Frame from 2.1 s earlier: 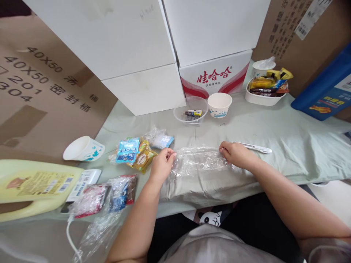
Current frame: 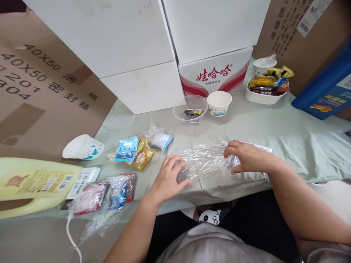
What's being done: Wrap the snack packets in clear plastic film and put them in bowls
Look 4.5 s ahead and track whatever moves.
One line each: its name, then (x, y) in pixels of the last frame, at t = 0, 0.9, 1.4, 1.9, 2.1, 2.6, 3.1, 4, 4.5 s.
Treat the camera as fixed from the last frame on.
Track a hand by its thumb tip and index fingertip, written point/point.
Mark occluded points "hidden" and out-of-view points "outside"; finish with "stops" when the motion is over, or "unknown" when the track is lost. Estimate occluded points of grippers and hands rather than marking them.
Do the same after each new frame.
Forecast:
left hand: (189, 178)/(186, 165) (214, 158)/(220, 155) (213, 158)/(220, 154) (213, 158)/(221, 153) (213, 159)/(222, 153) (212, 155)/(217, 152) (191, 184)/(191, 179) (175, 160)/(177, 155) (226, 186)/(220, 170)
right hand: (232, 171)/(227, 160) (237, 155)/(237, 155) (237, 165)/(228, 154) (247, 168)/(244, 162) (241, 155)/(243, 151) (233, 176)/(227, 171) (233, 168)/(232, 172) (221, 155)/(222, 148) (227, 177)/(224, 171)

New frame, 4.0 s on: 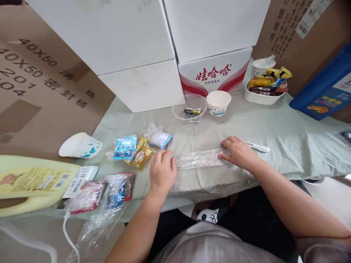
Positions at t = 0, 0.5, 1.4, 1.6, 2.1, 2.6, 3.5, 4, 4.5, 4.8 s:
clear plastic film sheet: (199, 159) (198, 165) (200, 161) (201, 160) (198, 157) (204, 165) (204, 158) (208, 158) (219, 96) hidden
left hand: (174, 158)/(176, 153) (224, 184)/(219, 169) (198, 162)/(192, 151) (196, 162)/(193, 153) (191, 157)/(189, 151) (203, 168)/(209, 165) (197, 160)/(200, 161) (199, 159)/(203, 159) (212, 97)/(212, 94) (217, 122)/(220, 118)
right hand: (220, 154)/(221, 147) (225, 176)/(223, 169) (212, 171)/(206, 166) (212, 166)/(209, 158) (212, 175)/(203, 164) (210, 176)/(209, 178) (205, 149)/(209, 146) (213, 146)/(213, 147) stops

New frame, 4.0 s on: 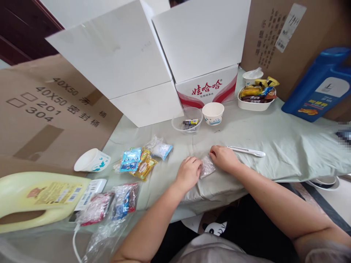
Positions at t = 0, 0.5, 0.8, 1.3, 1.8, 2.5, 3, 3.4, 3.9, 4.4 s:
clear plastic film sheet: (207, 166) (212, 108) hidden hidden hidden hidden hidden hidden hidden hidden
clear plastic film sheet: (117, 213) (117, 213) (117, 213) (117, 213) (106, 221) (161, 186) (208, 158) (204, 157) (204, 156) (186, 147)
blue and red snack packets: (124, 201) (124, 201) (124, 201) (124, 201) (121, 205) (162, 182) (209, 158) (206, 158) (206, 158) (200, 152)
white utility knife: (247, 151) (247, 151) (247, 151) (247, 151) (247, 151) (247, 151) (242, 149) (234, 148) (241, 150) (256, 147)
left hand: (198, 167)/(202, 167) (206, 110)/(206, 107) (212, 131)/(214, 127) (196, 224)/(197, 222) (121, 219)/(97, 222) (158, 180)/(159, 178) (210, 161)/(212, 155) (204, 157)/(200, 144) (208, 165)/(199, 141) (163, 144)/(159, 142)
right hand: (211, 154)/(211, 155) (211, 154)/(211, 155) (212, 154)/(212, 154) (211, 156)/(212, 156) (211, 157)/(213, 157) (210, 159)/(210, 158) (239, 147)/(240, 146) (229, 147)/(227, 146) (234, 147)/(232, 148) (217, 148)/(214, 148)

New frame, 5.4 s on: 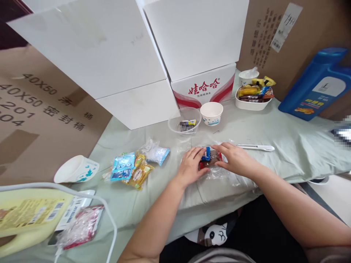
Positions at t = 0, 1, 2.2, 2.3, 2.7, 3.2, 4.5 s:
clear plastic film sheet: (211, 164) (198, 160) (200, 166) (200, 166) (200, 164) (204, 164) (203, 167)
blue and red snack packets: (210, 156) (186, 123) stops
left hand: (209, 167)/(207, 149) (191, 139)/(193, 136) (178, 166)/(175, 165) (179, 165)/(176, 163) (177, 167)/(176, 168) (193, 169)/(194, 166) (173, 183)/(176, 184)
right hand: (217, 163)/(211, 148) (217, 172)/(210, 148) (221, 155)/(219, 151) (222, 149)/(219, 148) (224, 145)/(220, 144) (222, 146)/(219, 145) (240, 169)/(238, 172)

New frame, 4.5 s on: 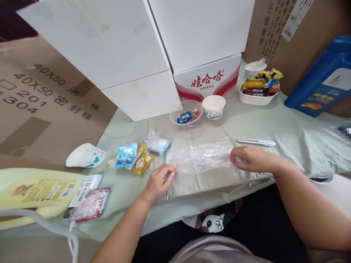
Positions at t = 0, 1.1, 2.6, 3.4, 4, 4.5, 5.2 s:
clear plastic film sheet: (202, 159) (197, 157) (206, 161) (209, 163) (212, 161) (210, 160) (214, 101)
left hand: (172, 172)/(175, 173) (212, 170)/(211, 159) (204, 155)/(205, 156) (204, 163)/(210, 146) (208, 165)/(207, 166) (209, 170)/(210, 164) (213, 103)/(212, 106)
right hand: (238, 162)/(236, 165) (230, 156)/(228, 156) (215, 186)/(206, 176) (213, 156)/(212, 158) (215, 150)/(216, 149) (215, 163)/(212, 164) (217, 150)/(218, 150)

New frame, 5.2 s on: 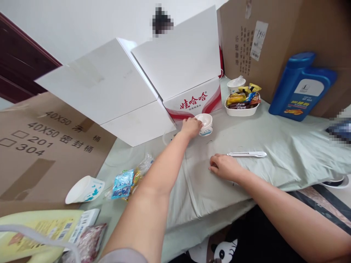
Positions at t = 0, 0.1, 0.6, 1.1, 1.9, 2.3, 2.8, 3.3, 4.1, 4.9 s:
light blue snack packet in film: (146, 164) (146, 164) (146, 164) (154, 170) (177, 178) (173, 179) (172, 185) (168, 183) (167, 186) (179, 184)
white utility knife: (247, 154) (247, 154) (247, 154) (247, 154) (231, 158) (223, 160) (227, 159) stops
left hand: (200, 122)/(201, 124) (205, 123)/(202, 126) (180, 167)/(177, 157) (160, 175)/(163, 169) (180, 181)/(177, 172) (183, 176)/(180, 169) (183, 178)/(184, 178) (159, 179)/(156, 176) (184, 186)/(189, 187) (186, 186)/(186, 177)
right hand: (210, 168)/(212, 167) (210, 168)/(212, 167) (211, 173)/(211, 169) (214, 170)/(213, 165) (200, 173)/(195, 171) (218, 159)/(214, 159) (189, 188)/(185, 169) (195, 176)/(191, 168) (200, 175)/(190, 165) (206, 201)/(213, 201)

